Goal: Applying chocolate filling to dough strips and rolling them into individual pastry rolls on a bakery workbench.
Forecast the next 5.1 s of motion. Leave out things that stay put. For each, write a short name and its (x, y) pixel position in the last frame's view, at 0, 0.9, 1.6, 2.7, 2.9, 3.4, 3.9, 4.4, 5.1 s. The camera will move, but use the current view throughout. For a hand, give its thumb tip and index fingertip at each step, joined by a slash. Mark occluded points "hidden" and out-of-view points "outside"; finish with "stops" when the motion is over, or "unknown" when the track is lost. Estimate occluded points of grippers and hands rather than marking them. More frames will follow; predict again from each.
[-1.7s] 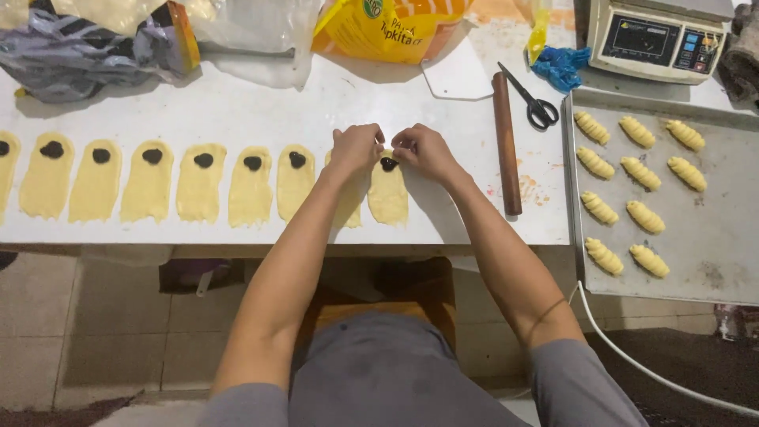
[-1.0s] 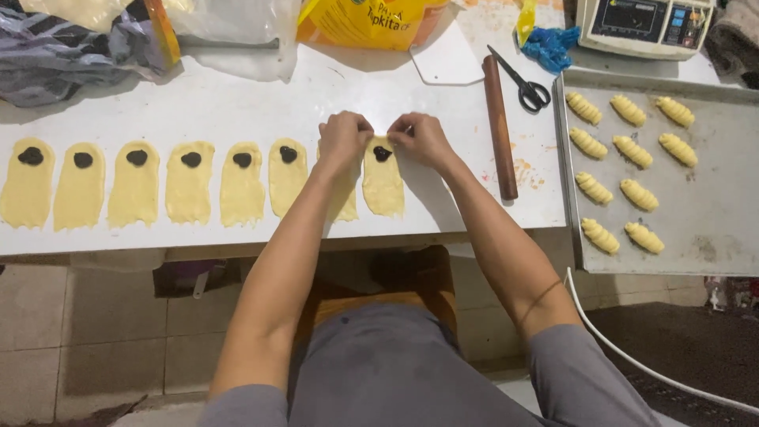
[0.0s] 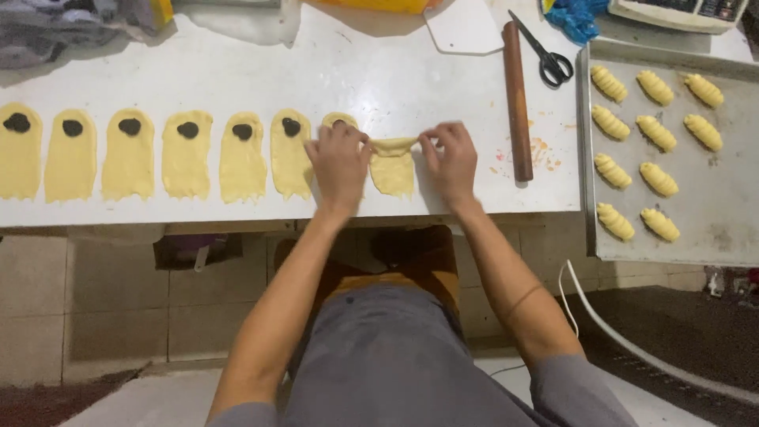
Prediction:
yellow dough strip with chocolate filling: (338, 133) (343, 162) (343, 160) (346, 163) (347, 162) (348, 172) stops
yellow dough strip with chocolate filling: (291, 153) (291, 153) (291, 153) (291, 153) (291, 153) (291, 153) (298, 163) (297, 158) (301, 166)
left hand: (370, 149)/(367, 146) (333, 123)/(334, 117) (349, 181)/(335, 154) (348, 178)/(337, 154) (347, 179)/(338, 156) (268, 121)/(270, 113) (283, 119)/(286, 117) (275, 116)/(275, 109) (269, 148)/(271, 139)
right hand: (416, 141)/(418, 143) (351, 121)/(348, 116) (354, 171)/(347, 154) (353, 178)/(344, 155) (353, 179)/(346, 157) (342, 128)/(334, 120) (305, 117)/(302, 113) (303, 114)/(305, 112) (323, 143)/(317, 134)

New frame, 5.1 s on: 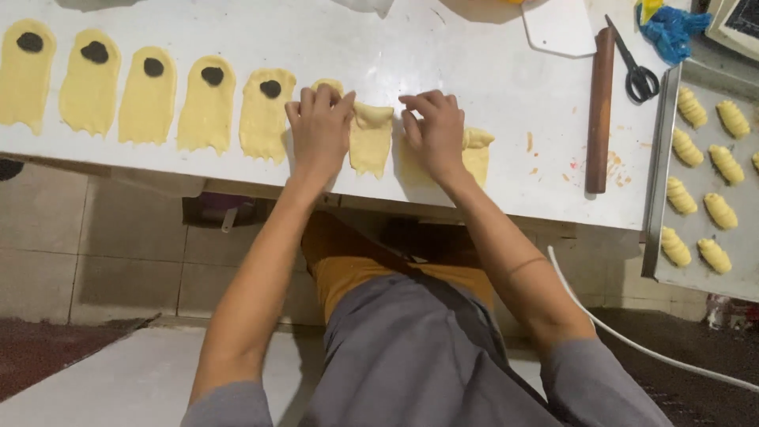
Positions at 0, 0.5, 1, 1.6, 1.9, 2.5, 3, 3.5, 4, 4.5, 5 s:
yellow dough strip with chocolate filling: (371, 139) (369, 126) (370, 121) (361, 131) stops
yellow dough strip with chocolate filling: (327, 97) (327, 97) (327, 97) (327, 97) (327, 97) (327, 97) (327, 97) (327, 97) (314, 118) (311, 107) (305, 100)
left hand: (351, 116)/(354, 106) (364, 130)/(366, 114) (371, 134)/(371, 112) (329, 129)/(339, 118) (298, 127)/(309, 116) (238, 126)/(246, 113) (242, 128)/(250, 114) (284, 77)/(291, 65) (313, 86)/(316, 79) (303, 64)/(308, 61) (307, 132)/(305, 111)
right hand: (404, 118)/(400, 109) (386, 135)/(382, 127) (381, 142)/(375, 114) (489, 138)/(499, 122) (472, 134)/(481, 133) (442, 151)/(464, 140) (406, 149)/(424, 128) (355, 93)/(351, 79) (329, 83)/(332, 81) (339, 79)/(342, 79) (321, 128)/(323, 114)

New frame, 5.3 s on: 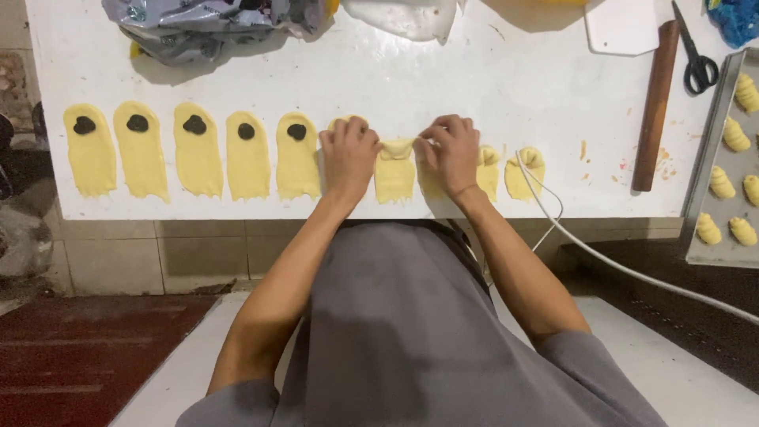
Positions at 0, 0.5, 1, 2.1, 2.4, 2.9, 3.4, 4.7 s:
yellow dough strip with chocolate filling: (342, 133) (342, 133) (342, 133) (343, 161) (343, 163) (344, 162) (344, 163) hidden
yellow dough strip with chocolate filling: (298, 155) (298, 155) (298, 155) (298, 155) (298, 155) (298, 155) (298, 155) (256, 150)
left hand: (379, 144)/(372, 143) (393, 177)/(393, 154) (337, 122)/(336, 119) (350, 178)/(340, 153) (345, 172)/(336, 152) (345, 167)/(342, 160) (349, 181)/(345, 156) (283, 155)/(283, 145)
right hand: (419, 138)/(423, 138) (400, 181)/(398, 155) (391, 128)/(385, 120) (360, 174)/(351, 157) (363, 164)/(354, 149) (360, 169)/(357, 163) (355, 181)/(349, 156) (312, 152)/(305, 145)

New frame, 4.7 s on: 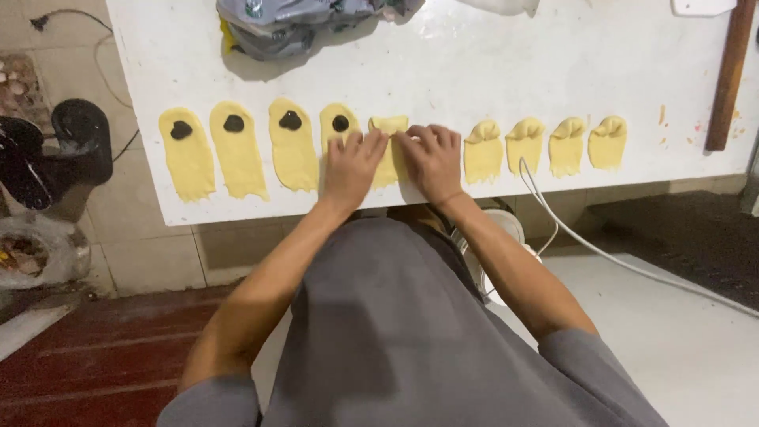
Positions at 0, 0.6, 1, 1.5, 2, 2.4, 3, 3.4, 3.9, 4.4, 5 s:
yellow dough strip with chocolate filling: (388, 148) (389, 154) (388, 150) (380, 161) stops
yellow dough strip with chocolate filling: (338, 136) (338, 136) (338, 136) (338, 136) (339, 154) (337, 156) (339, 162) (338, 155) (331, 160) stops
left hand: (385, 149)/(384, 139) (372, 131)/(369, 130) (389, 166)/(387, 144) (337, 120)/(337, 125) (328, 114)/(325, 110) (328, 154)/(329, 145) (320, 136)/(316, 138) (339, 169)/(339, 148) (317, 153)/(315, 143) (267, 102)/(276, 115) (267, 106)/(265, 114)
right hand: (406, 143)/(399, 136) (410, 126)/(411, 123) (393, 168)/(390, 145) (395, 129)/(389, 120) (351, 108)/(348, 106) (357, 149)/(351, 143) (362, 133)/(362, 129) (350, 165)/(341, 147) (356, 148)/(347, 138) (297, 101)/(292, 103) (307, 102)/(301, 102)

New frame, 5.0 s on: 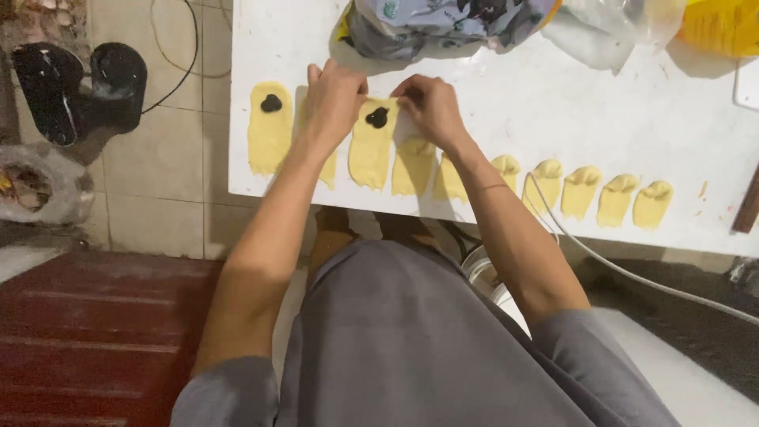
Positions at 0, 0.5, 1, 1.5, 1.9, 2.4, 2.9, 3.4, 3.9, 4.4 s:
yellow dough strip with chocolate filling: (372, 142) (362, 142) (365, 151) (364, 146) (372, 143) (358, 152) stops
yellow dough strip with chocolate filling: (318, 148) (318, 148) (318, 148) (318, 148) (318, 148) (318, 148) (316, 134) (314, 139) (317, 140) (319, 133)
left hand: (365, 92)/(360, 100) (366, 160)/(364, 135) (355, 121)/(352, 120) (366, 167)/(370, 142) (361, 177)/(364, 152) (322, 145)/(322, 134) (316, 86)/(314, 85) (314, 154)/(310, 133) (300, 107)/(298, 109) (318, 157)/(317, 132)
right hand: (400, 97)/(395, 96) (386, 158)/(379, 135) (401, 127)/(402, 125) (375, 166)/(376, 140) (375, 180)/(380, 153) (371, 166)/(372, 149) (337, 93)/(334, 88) (336, 148)/(327, 133) (346, 116)/(346, 113) (327, 157)/(320, 133)

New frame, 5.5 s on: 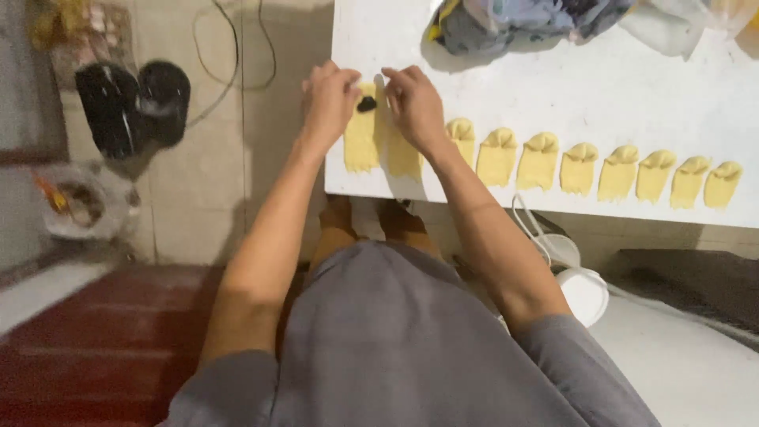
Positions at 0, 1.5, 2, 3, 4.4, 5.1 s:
yellow dough strip with chocolate filling: (363, 127) (363, 130) (370, 122) hidden hidden (547, 144)
white plastic dough scraper: hidden hidden hidden outside (661, 240) (709, 227)
left hand: (354, 88)/(356, 84) (358, 134)/(360, 126) (361, 154)/(365, 128) (537, 137)/(533, 117) (734, 252)/(709, 235) (702, 238)/(729, 223)
right hand: (390, 92)/(384, 84) (376, 137)/(372, 125) (368, 156)/(368, 127) outside outside outside

